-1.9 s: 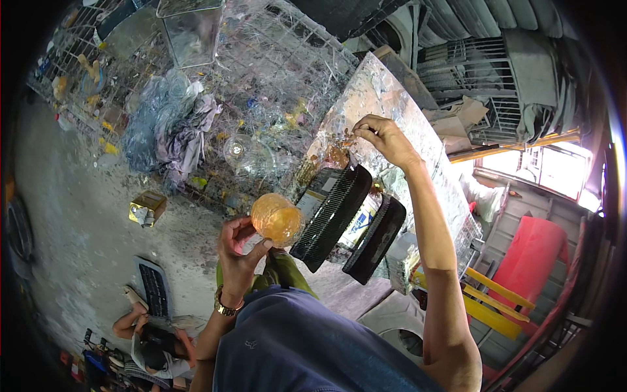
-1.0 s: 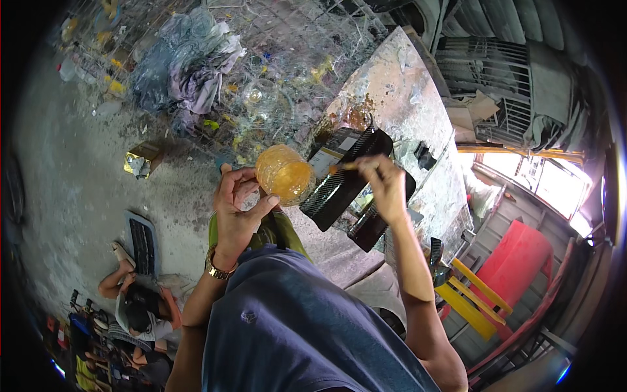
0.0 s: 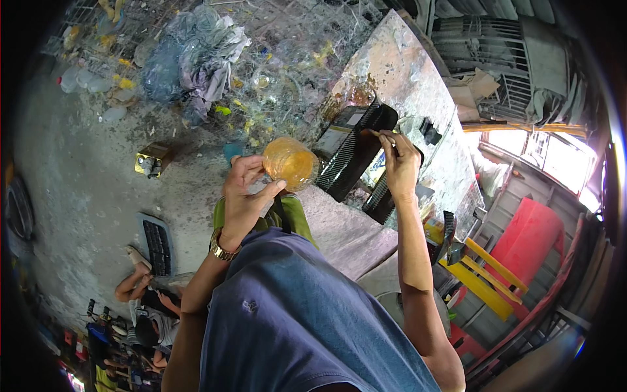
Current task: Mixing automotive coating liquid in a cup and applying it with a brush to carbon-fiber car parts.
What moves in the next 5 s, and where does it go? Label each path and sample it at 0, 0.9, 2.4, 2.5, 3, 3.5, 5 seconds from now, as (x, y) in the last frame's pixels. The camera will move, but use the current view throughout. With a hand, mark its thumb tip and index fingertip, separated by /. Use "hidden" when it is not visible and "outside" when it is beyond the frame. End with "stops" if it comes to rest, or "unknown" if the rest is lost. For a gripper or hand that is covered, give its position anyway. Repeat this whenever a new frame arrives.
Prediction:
clear plastic cup of amber coating: (289, 165) (307, 188) (301, 195) (301, 195) (302, 195) (303, 193) (298, 192)
small wooden-handled paintbrush: (379, 135) (361, 171) (359, 173) (341, 194) (359, 157) (337, 204) (364, 137)
left hand: (281, 184)/(264, 159) (304, 203)/(285, 185) (302, 208)/(287, 196) (303, 207)/(288, 195) (305, 206)/(287, 195) (306, 206)/(289, 192) (301, 204)/(283, 190)
right hand: (381, 139)/(381, 137) (376, 152)/(369, 159) (357, 172)/(361, 168) (345, 200)/(344, 194) (366, 145)/(370, 149) (345, 210)/(343, 203) (376, 130)/(376, 135)

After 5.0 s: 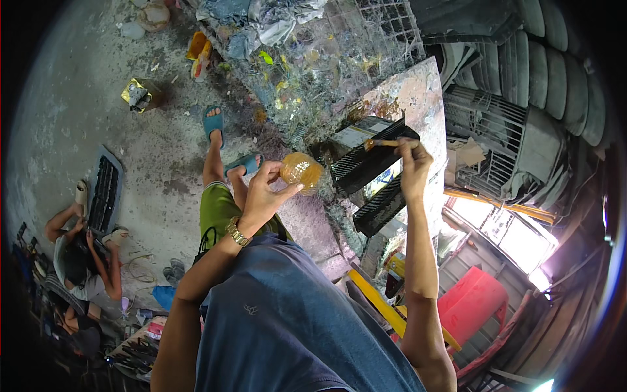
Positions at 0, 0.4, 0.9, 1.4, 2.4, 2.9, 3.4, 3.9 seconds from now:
clear plastic cup of amber coating: (301, 173) (299, 168) (297, 166) (294, 161) stops
small wooden-handled paintbrush: (388, 143) (341, 171) (386, 137) (422, 114) (410, 137) (347, 190) (423, 131) (340, 192)
left hand: (299, 187)/(285, 166) (296, 184)/(281, 163) (290, 181)/(278, 161) (289, 178)/(277, 156) (287, 174)/(274, 151) (288, 181)/(274, 158) (285, 176)/(271, 153) (287, 174)/(275, 151)
right hand: (402, 140)/(398, 146) (348, 193)/(346, 182) (398, 128)/(397, 134) (428, 111)/(427, 114) (418, 140)/(416, 138) (358, 195)/(357, 188) (428, 128)/(428, 129) (336, 216)/(337, 206)

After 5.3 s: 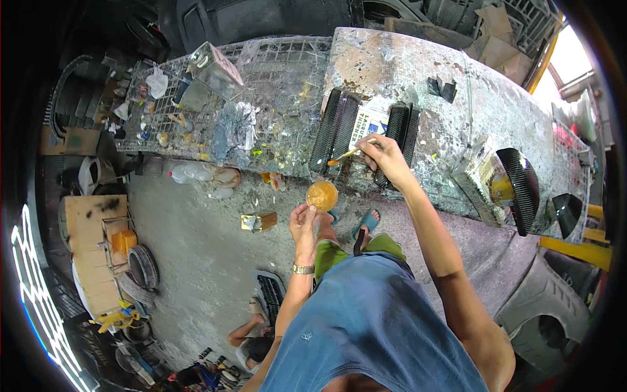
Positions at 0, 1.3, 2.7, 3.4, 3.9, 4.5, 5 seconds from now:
clear plastic cup of amber coating: (321, 196) (320, 192) (324, 195) (323, 197) (323, 200) (315, 213) (336, 192)
small wooden-handled paintbrush: (348, 154) (335, 184) (340, 185) (344, 184) (344, 145) (352, 116) (353, 176)
left hand: (312, 207)/(308, 204) (309, 198)/(307, 197) (313, 201)/(310, 200) (312, 203)/(310, 202) (312, 207)/(309, 205) (305, 224)/(303, 223) (325, 204)/(321, 202)
right hand: (362, 143)/(358, 147) (345, 198)/(344, 190) (348, 200)/(348, 192) (349, 192)/(350, 185) (350, 156)/(349, 150) (361, 124)/(356, 118) (362, 174)/(356, 172)

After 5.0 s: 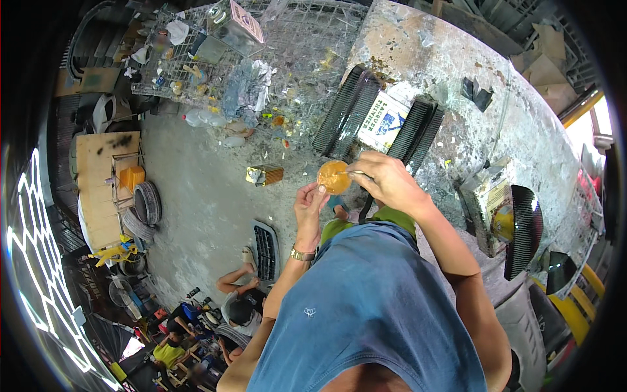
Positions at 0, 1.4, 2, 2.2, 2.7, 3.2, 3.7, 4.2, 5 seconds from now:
clear plastic cup of amber coating: (334, 177) (317, 189) (322, 184) (327, 173) (361, 134) (351, 154) (343, 172) stops
small wooden-handled paintbrush: (351, 172) (383, 67) (379, 71) (381, 67) (382, 120) (384, 68) (365, 112) (376, 89) (362, 118)
left hand: (320, 188)/(318, 183) (304, 203)/(303, 197) (305, 195)/(304, 188) (311, 187)/(310, 180) (349, 148)/(345, 146) (342, 167)/(335, 165) (332, 188)/(326, 183) (329, 192)/(324, 186) (325, 191)/(322, 185)
right hand: (360, 173)/(355, 169) (396, 68)/(390, 68) (395, 68)/(391, 75) (391, 60)/(392, 66) (395, 112)/(392, 112) (393, 60)/(389, 64) (378, 118)/(372, 115) (387, 96)/(383, 91) (371, 128)/(365, 124)

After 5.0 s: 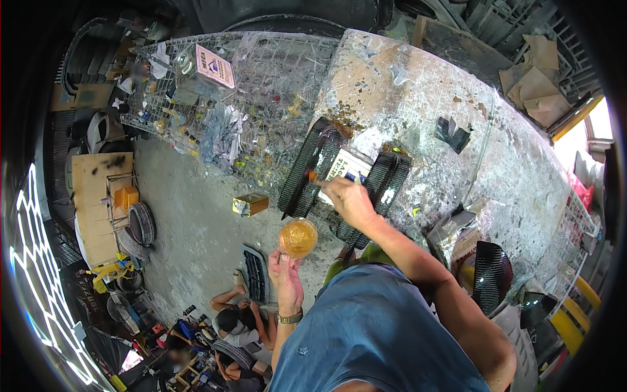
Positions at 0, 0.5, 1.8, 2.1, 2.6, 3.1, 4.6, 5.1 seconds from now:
clear plastic cup of amber coating: (298, 238) (297, 237) (295, 230) (294, 229) (293, 228) (293, 227) (283, 252) (303, 243)
small wooden-handled paintbrush: (320, 181) (340, 144) (352, 131) (341, 152) (349, 119) (345, 139) (330, 165) (302, 247)
left hand: (283, 255)/(283, 246) (283, 254)/(283, 245) (280, 248)/(279, 240) (279, 246)/(279, 239) (278, 246)/(278, 239) (277, 246)/(279, 238) (272, 267)/(272, 259) (290, 255)/(288, 248)
right hand: (328, 192)/(324, 186) (348, 152)/(343, 148) (360, 126)/(358, 126) (346, 156)/(345, 154) (357, 119)/(353, 118) (352, 145)/(349, 143) (335, 176)/(334, 173) (317, 250)/(314, 243)

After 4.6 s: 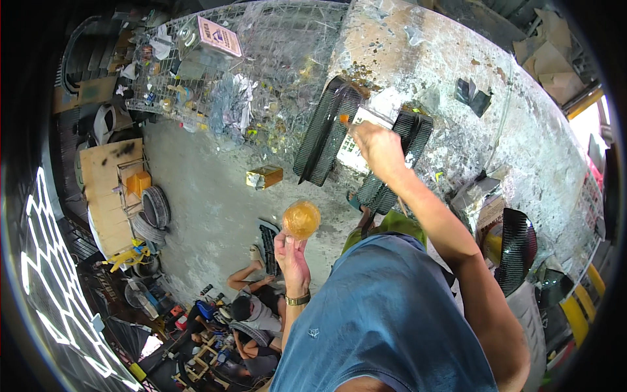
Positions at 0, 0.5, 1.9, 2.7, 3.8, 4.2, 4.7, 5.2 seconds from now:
clear plastic cup of amber coating: (301, 220) (322, 210) (327, 189) (328, 189) (325, 198) stops
small wooden-handled paintbrush: (349, 123) (322, 212) (337, 144) (326, 190) (311, 182) (321, 197) (340, 131) (334, 167)
left hand: (289, 237)/(289, 228) (308, 223)/(306, 216) (322, 200)/(318, 196) (323, 199)/(319, 194) (320, 207)/(318, 200) (321, 209)/(318, 204) (311, 214)/(310, 209) (312, 210)/(311, 205)
right hand: (355, 135)/(354, 132) (338, 215)/(335, 208) (348, 149)/(346, 142) (343, 203)/(335, 196) (330, 191)/(324, 183) (332, 203)/(328, 195) (351, 146)/(349, 137) (344, 170)/(344, 165)

